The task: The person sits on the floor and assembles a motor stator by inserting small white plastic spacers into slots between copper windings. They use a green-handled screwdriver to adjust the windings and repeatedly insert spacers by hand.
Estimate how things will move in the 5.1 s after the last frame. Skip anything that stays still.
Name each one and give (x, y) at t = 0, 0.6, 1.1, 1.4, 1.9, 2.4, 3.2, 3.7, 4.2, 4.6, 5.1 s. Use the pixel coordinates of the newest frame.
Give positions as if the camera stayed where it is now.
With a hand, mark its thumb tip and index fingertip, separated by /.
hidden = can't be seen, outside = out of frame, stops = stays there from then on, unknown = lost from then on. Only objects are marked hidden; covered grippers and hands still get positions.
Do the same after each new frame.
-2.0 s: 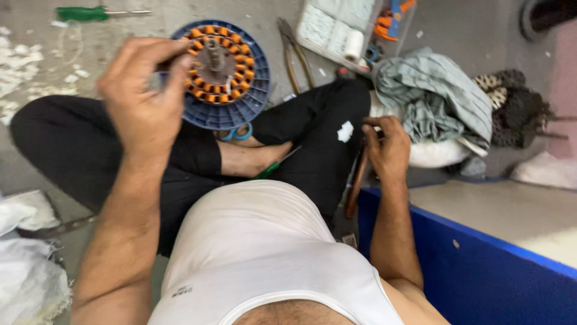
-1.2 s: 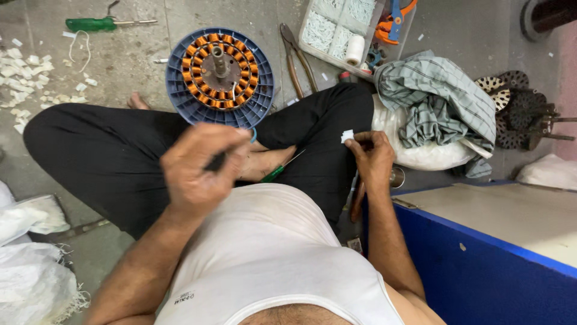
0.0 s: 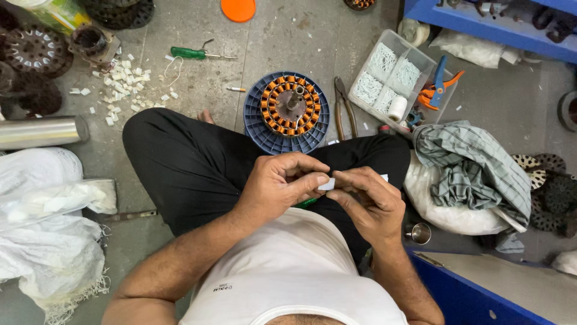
small white insulation paper piece: (326, 184) (331, 182) hidden hidden hidden (314, 136) (301, 127) (300, 123) hidden hidden hidden
left hand: (323, 179)/(326, 170) (322, 192)/(324, 176) outside outside outside/(336, 308) (297, 144)/(300, 121) (297, 127)/(299, 121) stops
right hand: (333, 194)/(337, 176) (333, 186)/(340, 174) (403, 302)/(406, 282) (419, 316)/(414, 304) (393, 274)/(397, 275) (320, 134)/(323, 133) (306, 129)/(313, 129) (298, 129)/(309, 129) (298, 135)/(300, 126) (298, 140)/(297, 129) (302, 142)/(296, 127)

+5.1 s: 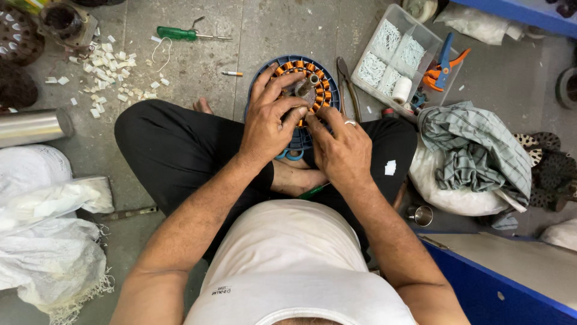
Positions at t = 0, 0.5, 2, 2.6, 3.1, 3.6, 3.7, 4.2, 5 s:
small white insulation paper piece: hidden hidden (340, 177) (328, 166) hidden hidden hidden hidden (322, 118)
left hand: (306, 112)/(307, 106) (305, 111)/(307, 106) (336, 174)/(335, 168) (320, 176)/(322, 160) (345, 253)/(348, 241) outside/(363, 324) outside/(368, 322) (346, 225)/(354, 208) (313, 120)/(280, 76)
right hand: (312, 130)/(307, 114) (376, 141)/(378, 132) (343, 182)/(347, 173) (332, 172)/(337, 159) (367, 222)/(374, 223) (405, 275)/(413, 277) (404, 272)/(413, 275) (409, 256)/(416, 262) (329, 121)/(334, 122)

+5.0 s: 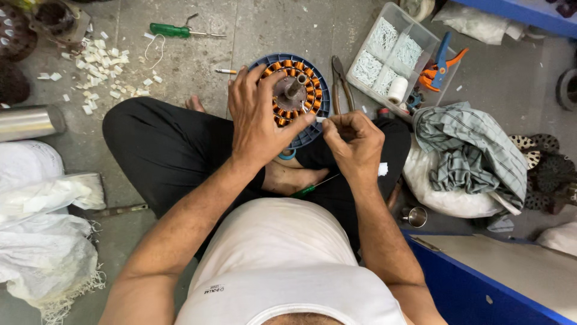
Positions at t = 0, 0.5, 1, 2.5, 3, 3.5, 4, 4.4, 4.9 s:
left hand: (311, 120)/(278, 75) (310, 109)/(289, 70) (310, 110)/(290, 71) (309, 108)/(291, 76) (280, 112)/(269, 106) (300, 102)/(292, 99) (295, 64)/(282, 54) (298, 95)/(296, 74) (302, 94)/(302, 72)
right hand: (328, 123)/(333, 123) (320, 117)/(327, 116) (315, 118)/(324, 119) (318, 138)/(307, 118) (338, 138)/(339, 126) (338, 137)/(340, 125) (427, 61)/(430, 54) (407, 59)/(418, 54) (418, 57)/(420, 52)

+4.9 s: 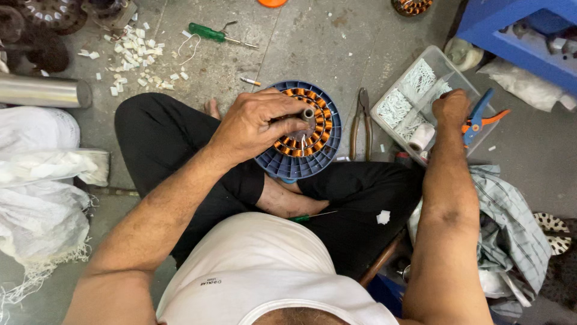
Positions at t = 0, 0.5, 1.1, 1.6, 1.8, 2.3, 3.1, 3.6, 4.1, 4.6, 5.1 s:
thin white insulating sleeve: hidden hidden hidden hidden hidden (318, 136) (317, 137) (334, 126) (328, 128) (320, 133) (309, 136)
left hand: (306, 128)/(310, 107) (250, 100)/(262, 83) (258, 133)/(267, 117) (309, 155)/(306, 131) (313, 146)/(313, 135) (313, 145)/(311, 137) (313, 147)/(311, 137) (314, 144)/(314, 133) (314, 145)/(314, 134) (310, 147)/(308, 135) (303, 146)/(302, 134)
right hand: (441, 98)/(444, 94) (450, 99)/(450, 91) (299, 143)/(307, 135) (316, 138)/(319, 136) (319, 133)/(324, 134) (321, 142)/(323, 130) (321, 141)/(328, 135) (331, 132)/(340, 111) (325, 134)/(334, 111) (320, 137)/(330, 117) (312, 139)/(353, 99)

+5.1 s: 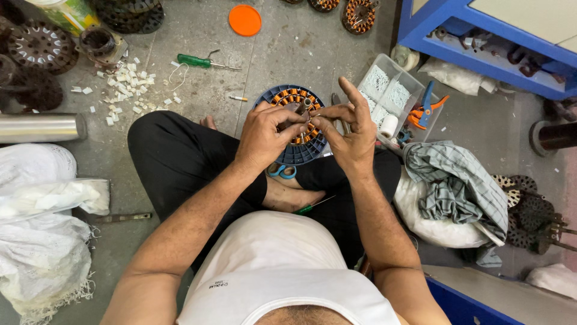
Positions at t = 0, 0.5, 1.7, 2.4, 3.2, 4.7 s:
right hand: (314, 120)/(343, 80) (307, 126)/(336, 79) (301, 132)/(325, 82) (333, 134)/(366, 98) (281, 180)/(286, 158) (311, 140)/(314, 133)

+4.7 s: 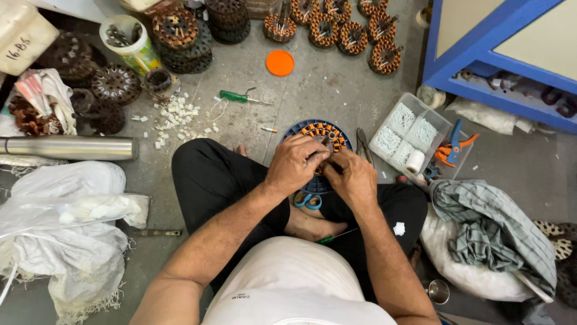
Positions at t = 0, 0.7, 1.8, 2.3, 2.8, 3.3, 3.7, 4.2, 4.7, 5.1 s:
thin white insulating sleeve: hidden hidden hidden hidden hidden (415, 97) (376, 143) (352, 148) (345, 148) (344, 148)
left hand: (327, 154)/(324, 151) (325, 146)/(323, 143) (293, 123)/(294, 115) (297, 152)/(298, 144) (316, 164)/(312, 158) (319, 157)/(317, 151) (328, 160)/(327, 154) stops
right hand: (326, 167)/(329, 161) (322, 165)/(325, 157) (398, 158)/(399, 155) (390, 123)/(397, 121) (402, 121)/(402, 117) (412, 103)/(415, 94) (374, 147)/(375, 140) (350, 153)/(356, 141) (344, 152)/(348, 141) (343, 152)/(347, 141)

